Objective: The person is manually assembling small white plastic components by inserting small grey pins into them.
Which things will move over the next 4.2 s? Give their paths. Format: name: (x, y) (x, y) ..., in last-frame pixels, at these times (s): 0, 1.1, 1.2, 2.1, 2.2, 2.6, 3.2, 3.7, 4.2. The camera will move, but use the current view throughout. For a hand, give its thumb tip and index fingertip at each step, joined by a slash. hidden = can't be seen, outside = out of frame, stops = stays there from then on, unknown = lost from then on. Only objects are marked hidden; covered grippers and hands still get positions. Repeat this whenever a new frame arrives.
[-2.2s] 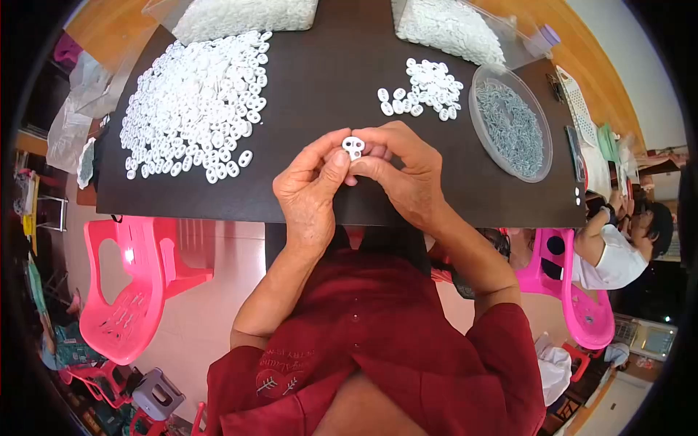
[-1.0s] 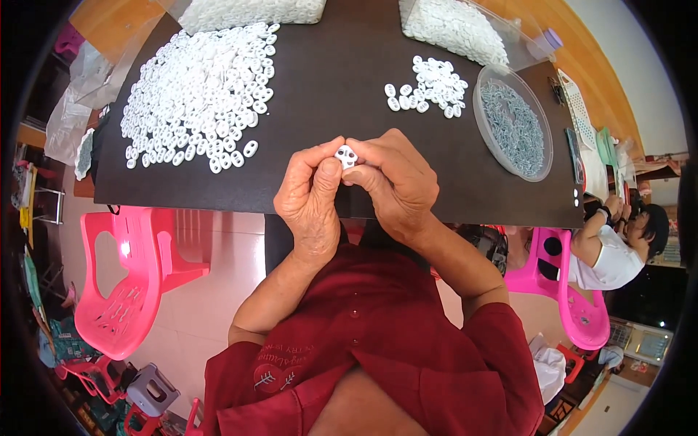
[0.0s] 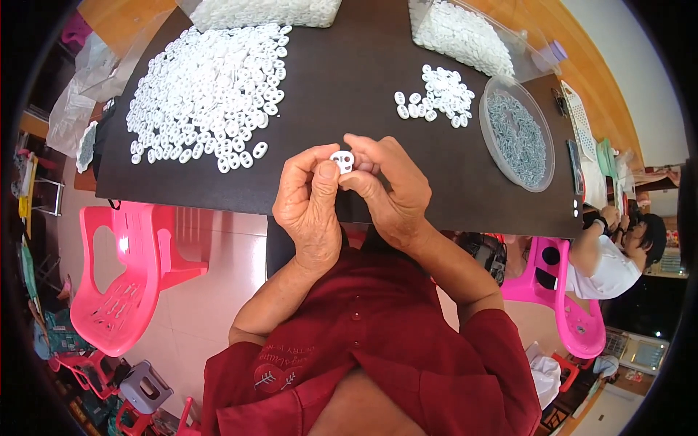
white two-hole plastic cord lock: (342, 161) (344, 170) (345, 171) (373, 155) (384, 151) (516, 19) hidden hidden hidden
handful of white oval plastic shells: (412, 107) (412, 107) (412, 107) (412, 107) (412, 107) (419, 105) (428, 102) (417, 107) hidden
left hand: (328, 164)/(330, 151) (328, 171)/(336, 155) (328, 171)/(336, 156) (351, 154)/(358, 136) (356, 150)/(366, 130) (418, 101)/(426, 87) (427, 120)/(423, 92) (418, 118)/(417, 96) (367, 99)/(367, 92)
right hand: (347, 173)/(351, 144) (341, 178)/(349, 159) (341, 178)/(349, 160) (378, 160)/(385, 148) (388, 156)/(393, 145) (519, 21)/(523, 15) (506, 9)/(507, 7) (531, 51)/(532, 45) (533, 77)/(534, 71)

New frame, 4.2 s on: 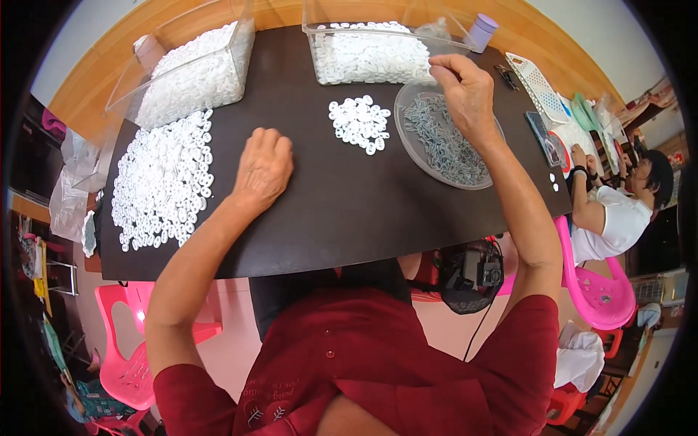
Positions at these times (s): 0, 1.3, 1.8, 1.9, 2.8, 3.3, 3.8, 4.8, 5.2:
left hand: (286, 156)/(282, 150) (310, 145)/(321, 132) (318, 157)/(325, 154) (323, 165)/(329, 163) (333, 175)/(337, 171) (334, 182)/(334, 180) (319, 188)/(324, 187) (301, 211)/(302, 204) (297, 210)/(297, 203)
right hand: (436, 68)/(436, 60) (438, 133)/(436, 127) (433, 142)/(432, 135) (431, 145)/(429, 138) (423, 129)/(421, 124) (412, 126)/(417, 129) (414, 135)/(414, 133) (310, 208)/(305, 196) (305, 208)/(303, 197)

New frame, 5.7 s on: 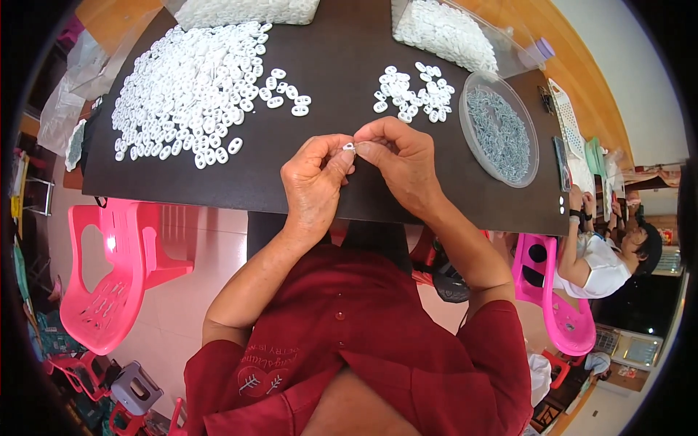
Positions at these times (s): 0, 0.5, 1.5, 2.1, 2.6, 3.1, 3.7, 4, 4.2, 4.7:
small white plastic insert: (348, 148) (346, 153) (340, 143) (335, 146) (335, 150) (335, 153) (333, 154) (335, 152) (337, 153) (345, 156)
small grey metal pin: (354, 146) (353, 144) (349, 140) (342, 139) (343, 145) (343, 149) (341, 149) (340, 149) hidden hidden
white oval plastic shell: hidden hidden (374, 125) (359, 135) (351, 136) (350, 137) (347, 140) (345, 142) (342, 147) (345, 148)
left hand: (350, 152)/(352, 144) (349, 156)/(350, 150) (343, 144)/(345, 132) (339, 146)/(340, 135) (340, 152)/(342, 142) (341, 156)/(343, 146) (339, 156)/(339, 146) (343, 153)/(340, 142) stops
right hand: (361, 147)/(359, 138) (359, 150)/(361, 145) (375, 129)/(372, 116) (366, 136)/(358, 126) (358, 138)/(352, 127) (357, 141)/(350, 127) (356, 143)/(349, 130) (355, 146)/(348, 133) (355, 151)/(348, 139) (357, 150)/(351, 139)

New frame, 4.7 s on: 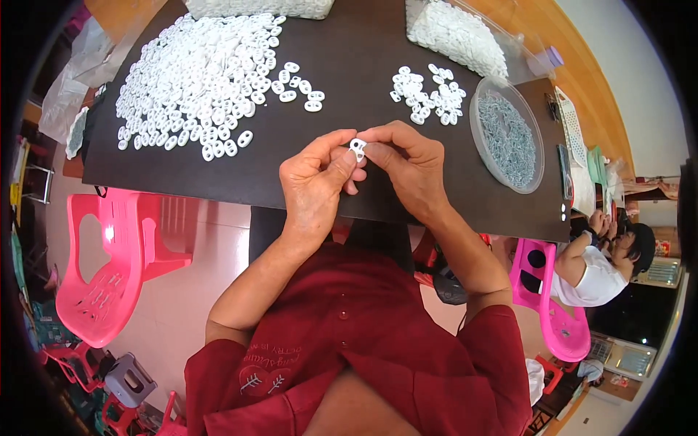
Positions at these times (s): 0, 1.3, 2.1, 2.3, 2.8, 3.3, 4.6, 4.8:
white oval plastic shell: (358, 146) (359, 148) (357, 149) (356, 151) (362, 155) (362, 164) hidden hidden
left hand: (354, 153)/(355, 134) (350, 154)/(352, 136) (345, 150)/(350, 139) (343, 150)/(349, 138) (346, 156)/(354, 143) (347, 166)/(354, 153) (372, 95)/(376, 87) (388, 91)/(387, 85)
right hand: (369, 149)/(364, 137) (362, 165)/(364, 138) (358, 164)/(364, 139) (357, 165)/(363, 141) (362, 161)/(365, 148) (365, 171)/(365, 156) (510, 6)/outside (497, 34)/(500, 28)

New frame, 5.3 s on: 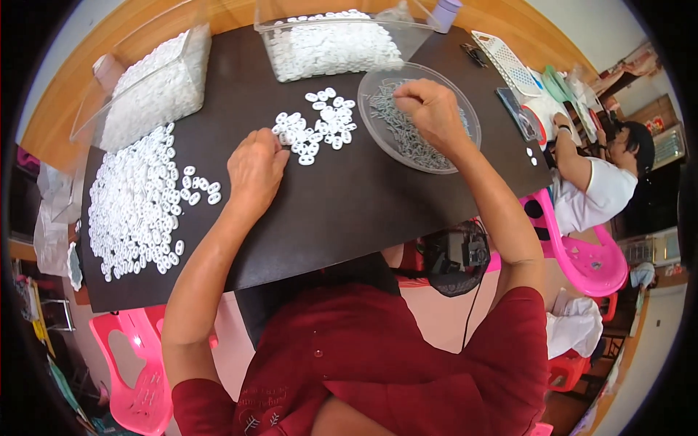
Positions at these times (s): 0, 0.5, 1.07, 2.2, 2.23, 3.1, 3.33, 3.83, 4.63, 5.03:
small white plastic insert: hidden hidden (279, 214) (278, 218) (278, 219) (264, 209) (256, 217) (257, 223) stops
small grey metal pin: hidden hidden hidden hidden hidden (280, 203) (264, 214) (264, 215) (261, 221) (263, 224)
left hand: (281, 152)/(272, 151) (288, 194)/(279, 195) (280, 214)/(280, 208) (279, 217)/(279, 211) (278, 217)/(279, 212) (261, 209)/(265, 205) (252, 216)/(258, 212) (243, 218)/(249, 208) (252, 225)/(256, 221) (257, 228)/(259, 223)
right hand: (401, 100)/(400, 91) (390, 119)/(388, 116) (389, 125)/(392, 124) (396, 125)/(391, 119) (395, 124)/(391, 118) (288, 203)/(287, 191) (270, 214)/(269, 201) (271, 218)/(269, 206) (266, 221)/(266, 210) (266, 222)/(267, 213)

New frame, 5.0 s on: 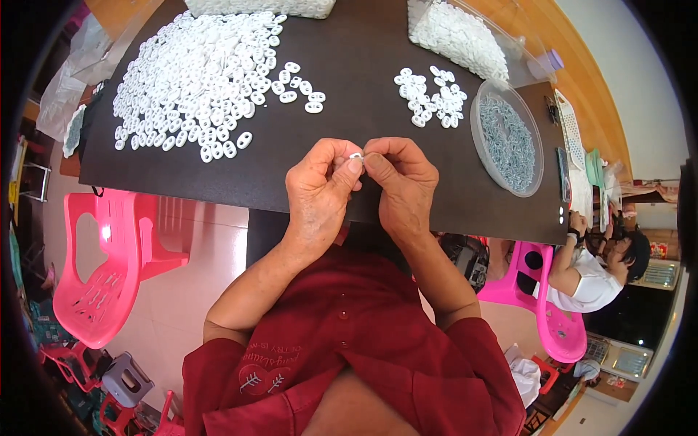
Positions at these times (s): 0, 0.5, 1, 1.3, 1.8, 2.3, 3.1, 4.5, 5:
small white plastic insert: (356, 157) (350, 157) (350, 158) (344, 157) (342, 157) (341, 156) (340, 154) (344, 144) (342, 143)
small grey metal pin: (363, 158) (357, 157) (355, 158) (350, 157) (349, 154) (349, 151) (350, 151) (354, 141) (351, 140)
white oval plastic shell: hidden hidden hidden hidden hidden hidden (418, 119) (367, 152) (365, 155)
left hand: (361, 159)/(361, 155) (351, 157)/(354, 156) (350, 163)/(349, 158) (347, 160)/(347, 156) (344, 159)/(346, 157) unknown
right hand: (368, 158)/(372, 150) (365, 160)/(365, 153) (364, 160)/(364, 156) (360, 158)/(359, 157) (356, 153)/(354, 153) (356, 152)/(352, 150) (418, 129)/(419, 117) (368, 163)/(368, 144) (366, 162)/(365, 149)

